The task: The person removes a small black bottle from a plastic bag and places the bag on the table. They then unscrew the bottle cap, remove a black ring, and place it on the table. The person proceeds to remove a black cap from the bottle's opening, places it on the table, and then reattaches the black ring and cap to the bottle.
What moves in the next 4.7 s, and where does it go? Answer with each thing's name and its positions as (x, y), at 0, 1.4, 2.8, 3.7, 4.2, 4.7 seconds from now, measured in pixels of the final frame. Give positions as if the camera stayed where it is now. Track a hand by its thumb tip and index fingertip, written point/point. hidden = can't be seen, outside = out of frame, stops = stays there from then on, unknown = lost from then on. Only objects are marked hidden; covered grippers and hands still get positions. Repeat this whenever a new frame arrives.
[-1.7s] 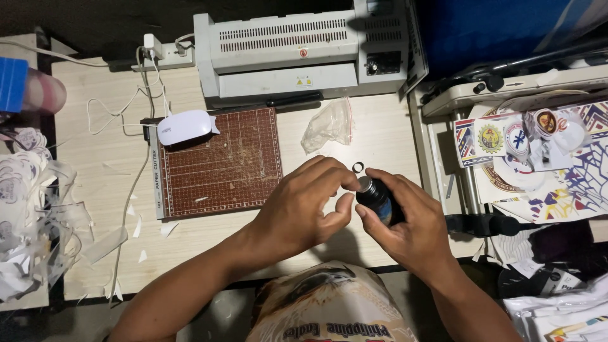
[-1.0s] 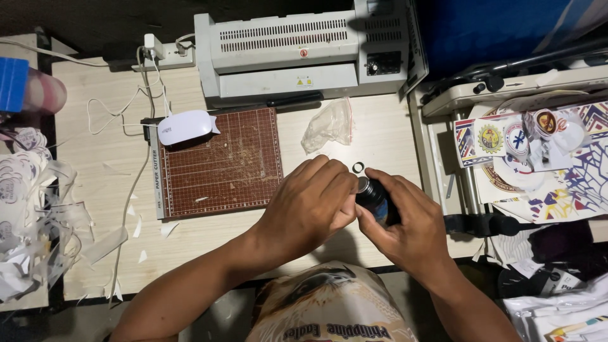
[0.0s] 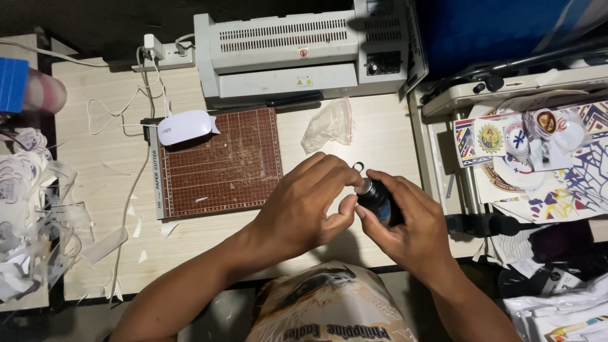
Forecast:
small black bottle with blue label: (376, 199) (375, 201) (345, 183) (345, 182) (346, 185) (347, 189)
left hand: (350, 197)/(356, 188) (359, 205)/(355, 187) (357, 197)/(351, 153) (354, 198)/(347, 153) (354, 201)/(349, 153) (358, 207)/(358, 162)
right hand: (357, 211)/(370, 171) (358, 212)/(368, 172) (374, 180)/(379, 166) (372, 176)/(381, 175) (371, 182)/(379, 173) (383, 187)/(383, 177)

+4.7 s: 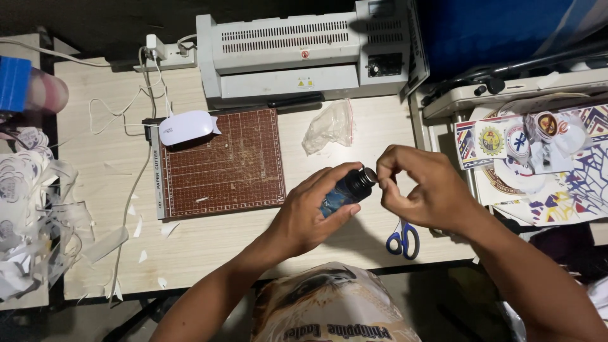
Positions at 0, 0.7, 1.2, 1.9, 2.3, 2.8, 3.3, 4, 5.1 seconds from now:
right hand: (384, 188)/(384, 179) (377, 184)/(381, 173) (380, 187)/(381, 175) (384, 179)/(388, 160) (376, 184)/(377, 150) (372, 186)/(367, 157) (368, 190)/(365, 160) (377, 182)/(378, 171) (371, 188)/(371, 171)

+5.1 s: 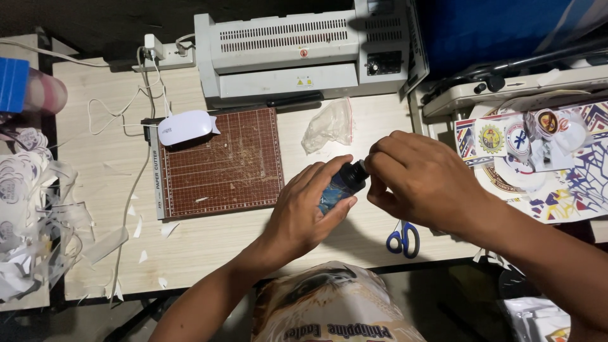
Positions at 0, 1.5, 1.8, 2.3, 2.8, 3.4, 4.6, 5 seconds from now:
small black bottle with blue label: (341, 186) (339, 185) (338, 185) (340, 188) (336, 183) (355, 188) (365, 191) (365, 191)
left hand: (354, 200)/(351, 156) (349, 201)/(346, 157) (348, 201)/(346, 157) (349, 205)/(348, 161) (346, 195)/(328, 151) (357, 199)/(346, 156) (338, 184)/(336, 180) (340, 183)/(336, 177)
right hand: (373, 186)/(373, 168) (373, 180)/(373, 171) (374, 181)/(375, 172) (372, 186)/(381, 173) (360, 190)/(353, 152) (356, 189)/(357, 167) (351, 206)/(363, 179) (351, 206)/(363, 179)

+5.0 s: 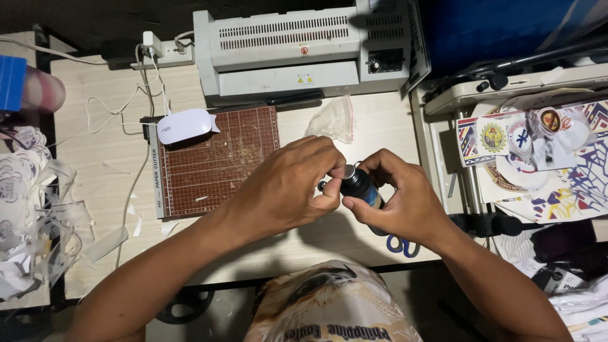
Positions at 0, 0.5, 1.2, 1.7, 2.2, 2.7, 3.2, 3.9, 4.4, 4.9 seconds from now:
left hand: (336, 182)/(332, 175) (341, 185)/(334, 177) (340, 184)/(331, 180) (342, 185)/(336, 180) (338, 184)/(335, 175) (341, 188)/(339, 178) (338, 189)/(335, 180) (343, 200)/(337, 183) (340, 192)/(341, 184) (344, 192)/(345, 186)

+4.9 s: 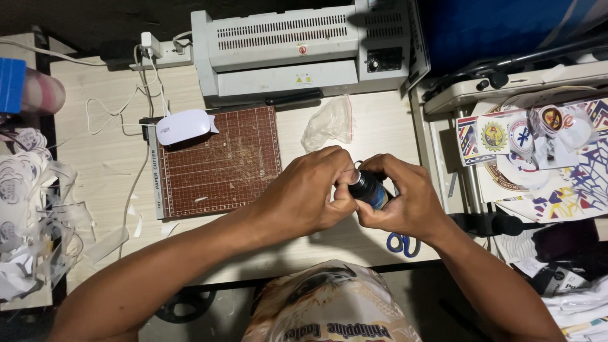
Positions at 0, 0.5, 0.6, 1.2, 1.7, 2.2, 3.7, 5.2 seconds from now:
left hand: (343, 192)/(344, 185) (347, 191)/(342, 185) (346, 191)/(341, 187) (349, 190)/(353, 176) (344, 187)/(344, 180) (336, 185)/(340, 181) (346, 204)/(350, 185) (350, 207)/(350, 200)
right hand: (357, 204)/(366, 173) (356, 204)/(366, 173) (354, 206)/(364, 174) (360, 204)/(365, 171) (354, 202)/(366, 167) (353, 204)/(354, 166) (354, 210)/(354, 170) (358, 219)/(356, 178)

